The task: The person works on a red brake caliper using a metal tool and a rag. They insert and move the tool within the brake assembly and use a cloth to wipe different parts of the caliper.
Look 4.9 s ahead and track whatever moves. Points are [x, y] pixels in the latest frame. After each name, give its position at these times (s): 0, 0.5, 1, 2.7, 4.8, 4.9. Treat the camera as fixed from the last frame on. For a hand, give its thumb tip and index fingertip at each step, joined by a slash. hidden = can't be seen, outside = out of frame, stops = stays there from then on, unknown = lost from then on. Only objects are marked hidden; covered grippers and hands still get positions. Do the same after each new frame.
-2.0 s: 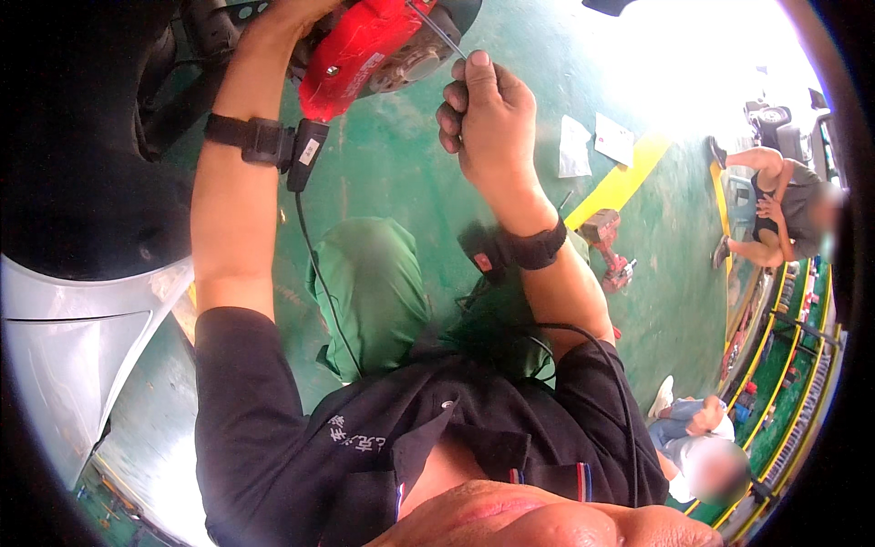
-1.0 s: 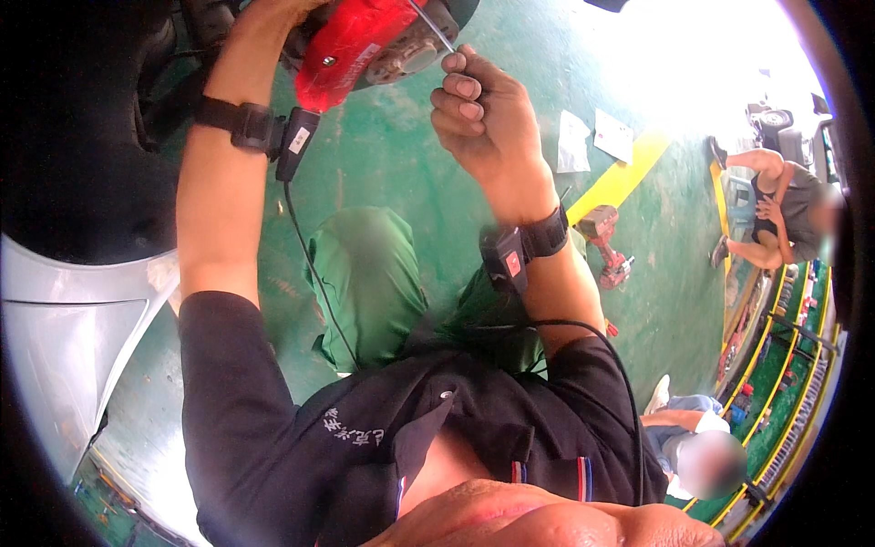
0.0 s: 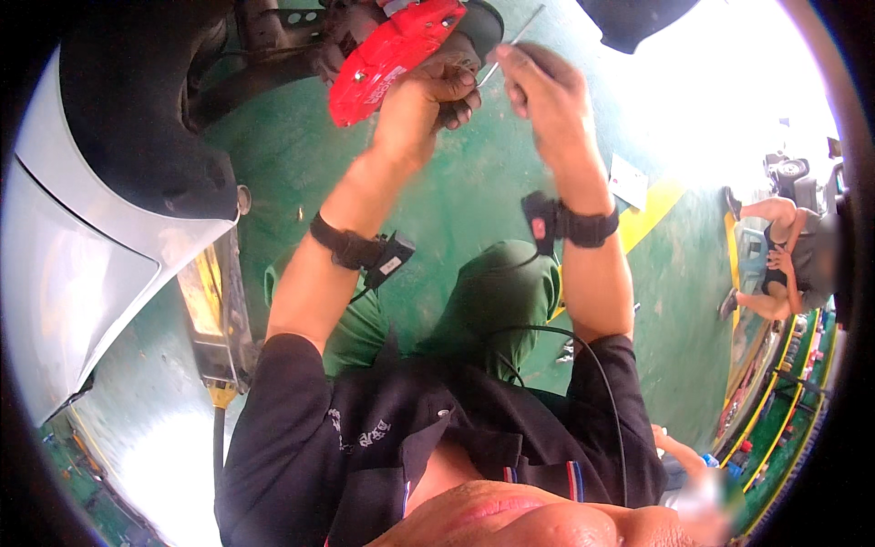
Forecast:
silver L-shaped hex key: [510, 46] [459, 16] [435, 23] hidden hidden hidden
left hand: [471, 77]/[474, 79] [434, 39]/[378, 9] [455, 35]/outside [444, 32]/[384, 15] [456, 37]/[437, 29] [457, 36]/[437, 28]
right hand: [502, 56]/[494, 68] outside/[489, 1] outside unknown

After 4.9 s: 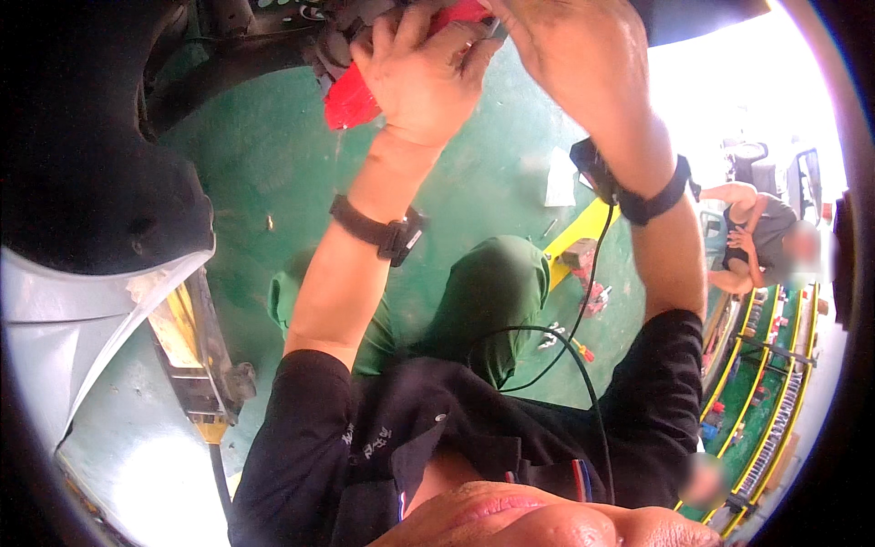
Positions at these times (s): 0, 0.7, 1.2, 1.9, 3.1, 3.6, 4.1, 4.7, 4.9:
silver L-shaped hex key: hidden [478, 55] [439, 65] [510, 4] [513, 40] [483, 53] [466, 57] [453, 33] [446, 22]
left hand: [494, 41]/[474, 29] [486, 50]/[449, 4] [364, 43]/[371, 11] [482, 42]/[456, 4] [485, 49]/[444, 8] [483, 42]/[450, 2] [410, 49]/[423, 11] [410, 49]/[406, 25] [459, 53]/[428, 12]
right hand: outside [454, 87]/[453, 80] [413, 63]/[391, 77] outside [519, 41]/[532, 32] [480, 66]/[469, 72] [454, 62]/[422, 80] [473, 19]/[467, 21] [473, 14]/[455, 7]

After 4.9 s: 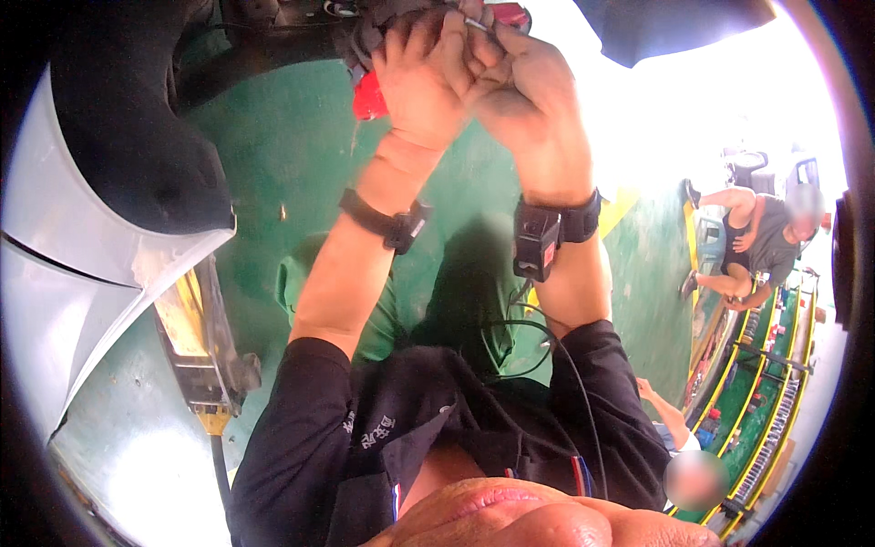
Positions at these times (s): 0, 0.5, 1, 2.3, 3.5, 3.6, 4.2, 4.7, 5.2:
silver L-shaped hex key: [474, 23] [504, 19] [537, 16] [514, 40] [507, 47] [504, 50] [505, 45] [505, 33] [402, 132]
left hand: [480, 53]/[454, 13] [492, 52]/[459, 11] [504, 48]/[495, 38] [479, 50]/[466, 21] [474, 47]/[463, 19] [472, 49]/[461, 22] [438, 42]/[424, 20] [340, 70]/[343, 72] [349, 78]/[350, 79]
right hand: [498, 18]/[484, 10] [454, 52]/[469, 36] outside/[534, 10] [519, 37]/[537, 31] [507, 45]/[517, 44] [506, 45]/[517, 45] [502, 48]/[510, 40] [501, 41]/[509, 31] [399, 136]/[402, 129]

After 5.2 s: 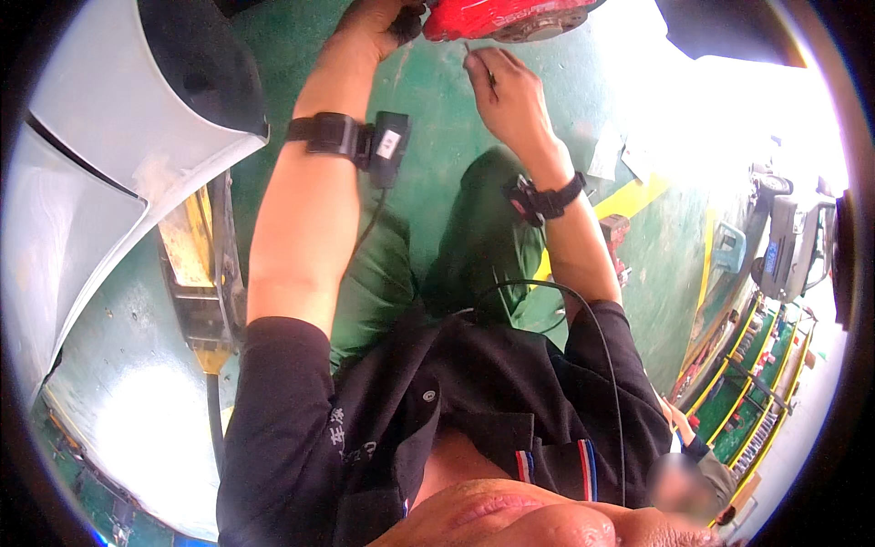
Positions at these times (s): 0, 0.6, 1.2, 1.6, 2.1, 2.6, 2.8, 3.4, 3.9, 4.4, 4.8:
silver L-shaped hex key: [477, 63] [458, 44] [457, 43] [455, 43] [456, 42] [453, 42] [455, 41] [456, 39] [453, 40] stops
left hand: [417, 4]/[417, 5] [418, 3]/[429, 1] [414, 4]/outside [411, 7]/[422, 7] [412, 9]/[414, 14] [409, 15]/[409, 22] [404, 14]/[408, 21] [404, 16]/[410, 23] [403, 16]/[409, 22] [406, 17]/[411, 23] [403, 10]/[414, 15]
right hand: [474, 66]/[476, 60] [460, 50]/[459, 43] [464, 45]/[465, 39] [463, 46]/[465, 41] [463, 46]/[468, 41] [453, 45]/[450, 48] [462, 45]/[466, 40] [457, 46]/[464, 39] [456, 48]/[461, 40] [452, 44]/[450, 44] [451, 48]/[444, 51]

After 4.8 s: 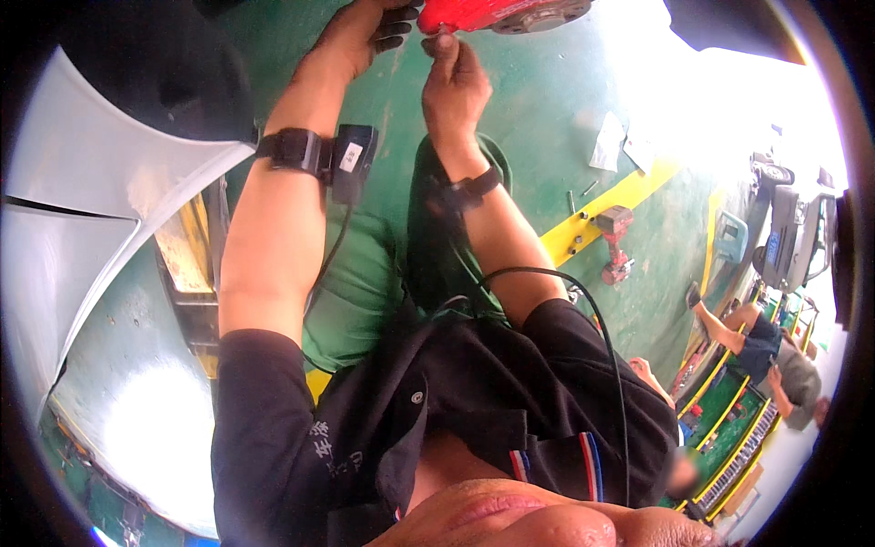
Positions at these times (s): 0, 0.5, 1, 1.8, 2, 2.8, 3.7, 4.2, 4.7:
silver L-shaped hex key: [443, 34] [382, 63] [411, 43] [426, 31] [404, 22] [450, 48] [405, 57] [412, 51] [497, 2]
left hand: [394, 2]/[407, 6] outside outside/[434, 4] outside/[402, 14] outside/[389, 9] outside outside outside outside
right hand: [446, 40]/[439, 43] [414, 37]/[375, 51] [359, 42]/[361, 40] [373, 27]/[392, 26] [381, 32]/[409, 38] [478, 46]/[464, 46] [371, 65]/[358, 82] [382, 55]/[362, 69] outside

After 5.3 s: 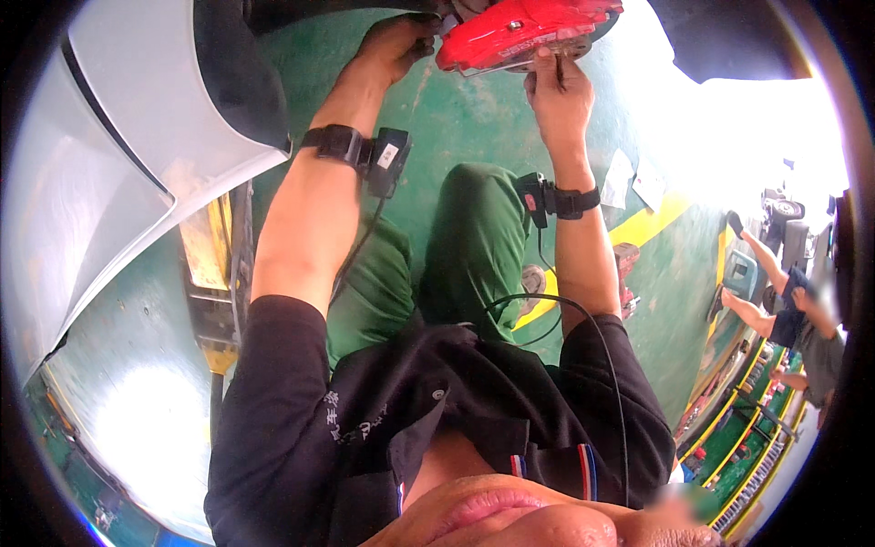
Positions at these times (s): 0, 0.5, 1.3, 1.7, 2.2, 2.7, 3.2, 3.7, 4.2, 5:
silver L-shaped hex key: [509, 66] [454, 92] [425, 93] [431, 90] [425, 76] [426, 71] [436, 70] hidden hidden [467, 66]
left hand: [433, 26]/[436, 26] [425, 21]/[429, 24] [429, 30]/[427, 28] [420, 29]/[422, 32] [391, 35]/[395, 44] [423, 55]/[429, 63] [443, 84]/[443, 66] [464, 77]/[465, 52] [463, 75]/[464, 43] [469, 72]/[430, 54]
right hand: [535, 52]/[531, 71] [452, 93]/[446, 105] [421, 81]/[396, 104] [418, 82]/[391, 98] [423, 72]/[414, 73] [428, 59]/[428, 58] [444, 59]/[429, 54] [412, 74]/[448, 69] [448, 50]/[467, 52] [470, 34]/[489, 49]

